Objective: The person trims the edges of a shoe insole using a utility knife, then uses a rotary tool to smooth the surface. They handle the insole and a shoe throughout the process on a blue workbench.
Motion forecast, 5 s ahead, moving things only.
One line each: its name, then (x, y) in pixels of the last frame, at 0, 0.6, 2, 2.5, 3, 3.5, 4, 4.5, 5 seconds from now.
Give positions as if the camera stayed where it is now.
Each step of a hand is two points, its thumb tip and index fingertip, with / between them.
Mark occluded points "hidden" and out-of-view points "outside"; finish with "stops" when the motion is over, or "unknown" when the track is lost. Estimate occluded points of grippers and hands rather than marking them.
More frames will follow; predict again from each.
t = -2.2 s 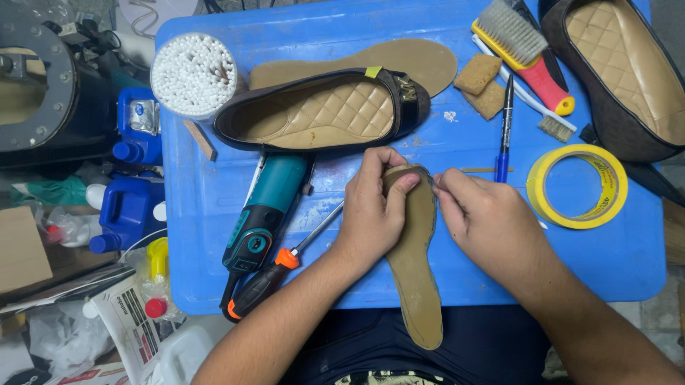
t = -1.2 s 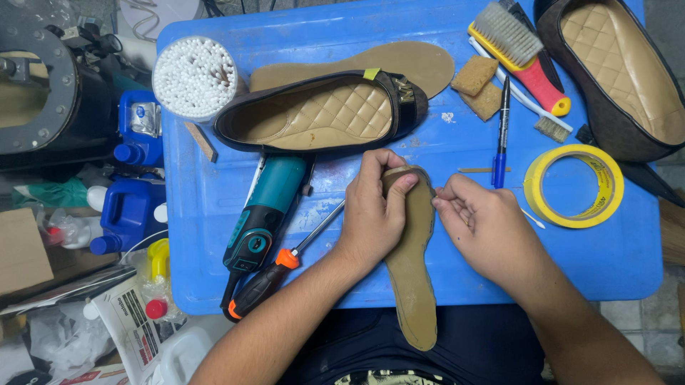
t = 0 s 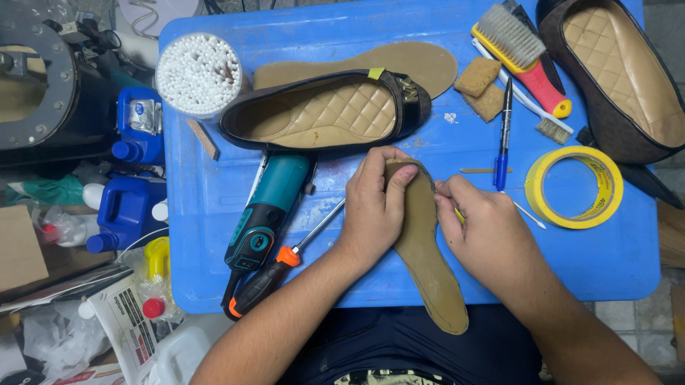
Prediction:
tan insole with traced outline: (422, 244) (431, 221) (436, 211) (437, 210) (441, 209) (455, 216) (440, 235) (433, 239) (441, 245)
yellow utility knife: (458, 213) (464, 189) (439, 178) (442, 182) (465, 182) (477, 165) (461, 174) (456, 164) (447, 171)
left hand: (409, 167)/(402, 161) (395, 158)/(387, 148) (411, 165)/(403, 168) (413, 166)/(403, 167) (407, 163)/(397, 162) (419, 187)/(412, 174) (420, 186)/(410, 170) (423, 184)/(413, 173) (439, 200)/(405, 195)
right hand: (439, 199)/(445, 194) (445, 186)/(447, 175) (443, 185)/(445, 179) (444, 190)/(449, 183) (461, 187)/(464, 180) (440, 178)/(434, 175) (440, 176)/(428, 179) (437, 167)/(429, 175) (430, 180)/(423, 183)

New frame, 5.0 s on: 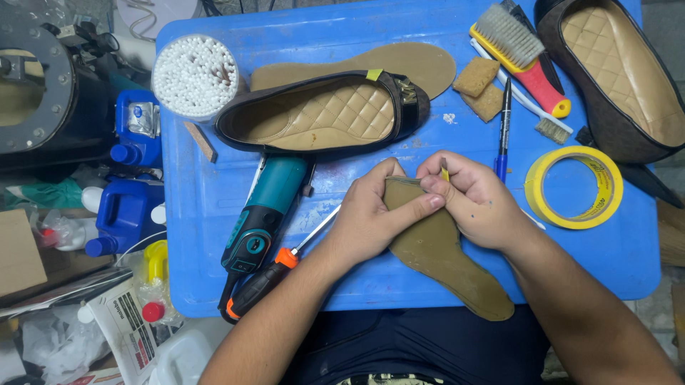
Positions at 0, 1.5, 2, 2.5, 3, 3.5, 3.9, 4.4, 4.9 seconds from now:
tan insole with traced outline: (440, 249) (434, 251) (430, 249) (428, 258) (427, 257) (432, 259) (429, 246) (418, 238) (405, 248)
yellow utility knife: (445, 174) (450, 167) (448, 164) (447, 169) (451, 171) (452, 170) (462, 161) (473, 166) (465, 173)
left hand: (437, 204)/(404, 198) (428, 195)/(423, 193) (424, 192)/(419, 190) (430, 207)/(427, 202) (428, 201)/(424, 196) (434, 207)/(436, 196) (403, 167)/(408, 167) (429, 198)/(419, 159) (448, 215)/(410, 134)
right hand: (428, 183)/(421, 186) (432, 168)/(423, 175) (437, 172)/(421, 171) (429, 172)/(424, 184) (432, 183)/(417, 174) (428, 174)/(424, 181) (445, 166)/(429, 162) (452, 177)/(441, 148) (442, 187)/(439, 160)

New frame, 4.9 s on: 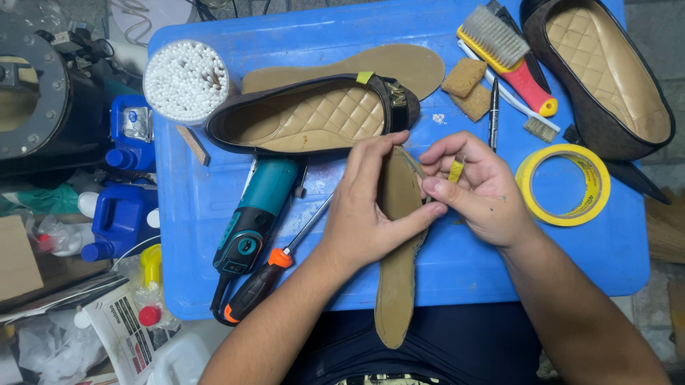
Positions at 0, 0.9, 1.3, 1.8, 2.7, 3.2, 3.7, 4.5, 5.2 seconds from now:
tan insole with traced outline: (398, 246) (383, 229) (362, 219) (369, 220) (385, 218) (393, 237) (396, 244) (391, 249) (389, 230)
yellow utility knife: (456, 171) (462, 165) (445, 160) (408, 168) (425, 162) hidden hidden hidden (440, 171)
left hand: (439, 213)/(400, 134) (434, 217)/(406, 180) (376, 164)/(366, 151) (388, 173)/(370, 162) (405, 183)/(386, 161) (404, 177)/(404, 166) (409, 184)/(411, 174) (412, 190)/(415, 181) (385, 167)/(386, 160)
right hand: (433, 185)/(431, 159) (432, 179)/(450, 164) (444, 168)/(431, 162) (410, 174)/(402, 153) (423, 167)/(412, 154) (429, 179)/(413, 170) (429, 182)/(424, 174) (428, 182)/(420, 172) (423, 181)/(413, 179)

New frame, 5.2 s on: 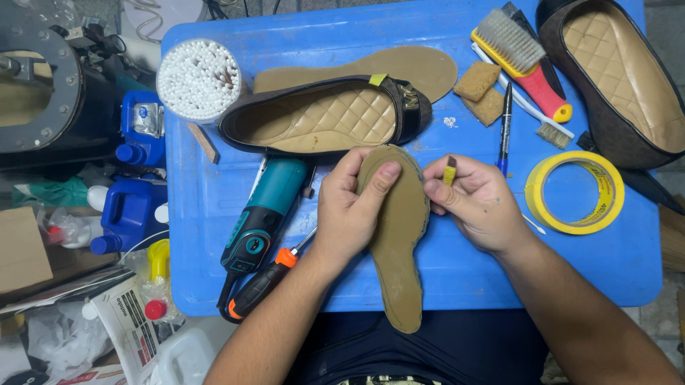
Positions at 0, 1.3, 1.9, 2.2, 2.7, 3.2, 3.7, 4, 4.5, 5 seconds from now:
tan insole with traced outline: (396, 233) (433, 225) (434, 205) (415, 200) (500, 198) (486, 147) (493, 177) (433, 249) (418, 229) (421, 225)
yellow utility knife: (449, 174) (506, 153) (515, 166) (471, 170) (583, 168) (571, 224) (549, 226) (514, 248) (457, 222) (445, 202)
left hand: (394, 169)/(395, 162) (406, 179)/(386, 169) (463, 242)/(388, 105) (431, 231)/(397, 93) (453, 249)/(520, 202) (491, 202)/(476, 178) (419, 191)/(420, 188) (414, 221)/(413, 216) (408, 186)/(398, 189) (407, 174)/(388, 178)
right hand: (431, 184)/(421, 181) (484, 148)/(489, 149) (521, 179)/(490, 167) (484, 168)/(466, 155) (558, 163)/(541, 152) (535, 214)/(551, 197) (499, 210)/(543, 187) (470, 237)/(490, 207) (419, 232)/(439, 205) (438, 208)/(436, 198)

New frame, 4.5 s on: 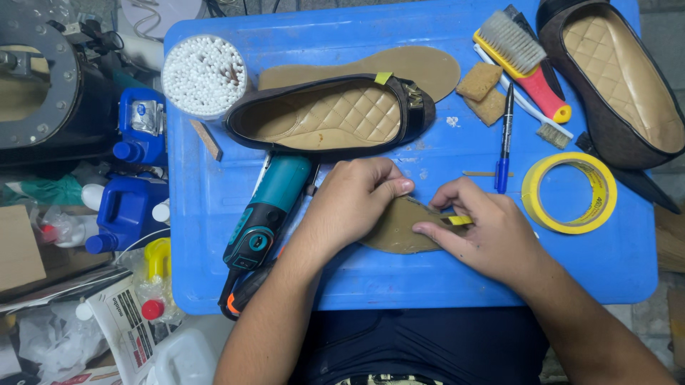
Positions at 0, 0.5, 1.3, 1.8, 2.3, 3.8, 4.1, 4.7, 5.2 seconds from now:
yellow utility knife: (458, 220) (446, 200) (447, 175) (443, 183) (441, 186) (448, 189) (445, 188) (439, 188) (450, 190)
left hand: (410, 183)/(400, 187) (409, 172)/(390, 176) (410, 167)/(391, 162) (409, 162)/(390, 160) (408, 162)/(390, 157) (407, 157)/(390, 155) stops
right hand: (420, 230)/(441, 203) (439, 206)/(437, 196) (450, 175)/(435, 170) (442, 181)/(428, 175) (421, 186)/(412, 175) (427, 185)/(418, 173) (423, 186)/(414, 173) (417, 183)/(408, 176) (430, 184)/(422, 177)

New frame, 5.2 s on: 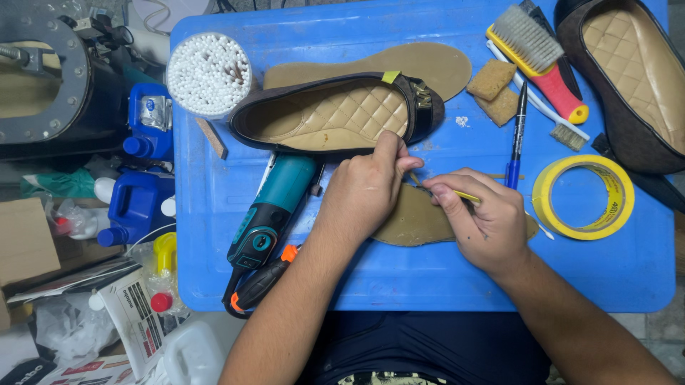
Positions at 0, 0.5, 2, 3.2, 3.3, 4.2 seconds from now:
yellow utility knife: (457, 194) (451, 200) (463, 193) (485, 195) (494, 191) (486, 140)
left hand: (417, 157)/(396, 154) (416, 156)/(394, 153) (416, 158)/(395, 152) (419, 176)/(413, 169) (415, 197)/(408, 184) (423, 203)/(429, 192)
right hand: (437, 187)/(428, 180) (430, 191)/(422, 181) (447, 184)/(437, 176) (470, 184)/(458, 178) (481, 182)/(466, 174) (473, 137)/(469, 120)

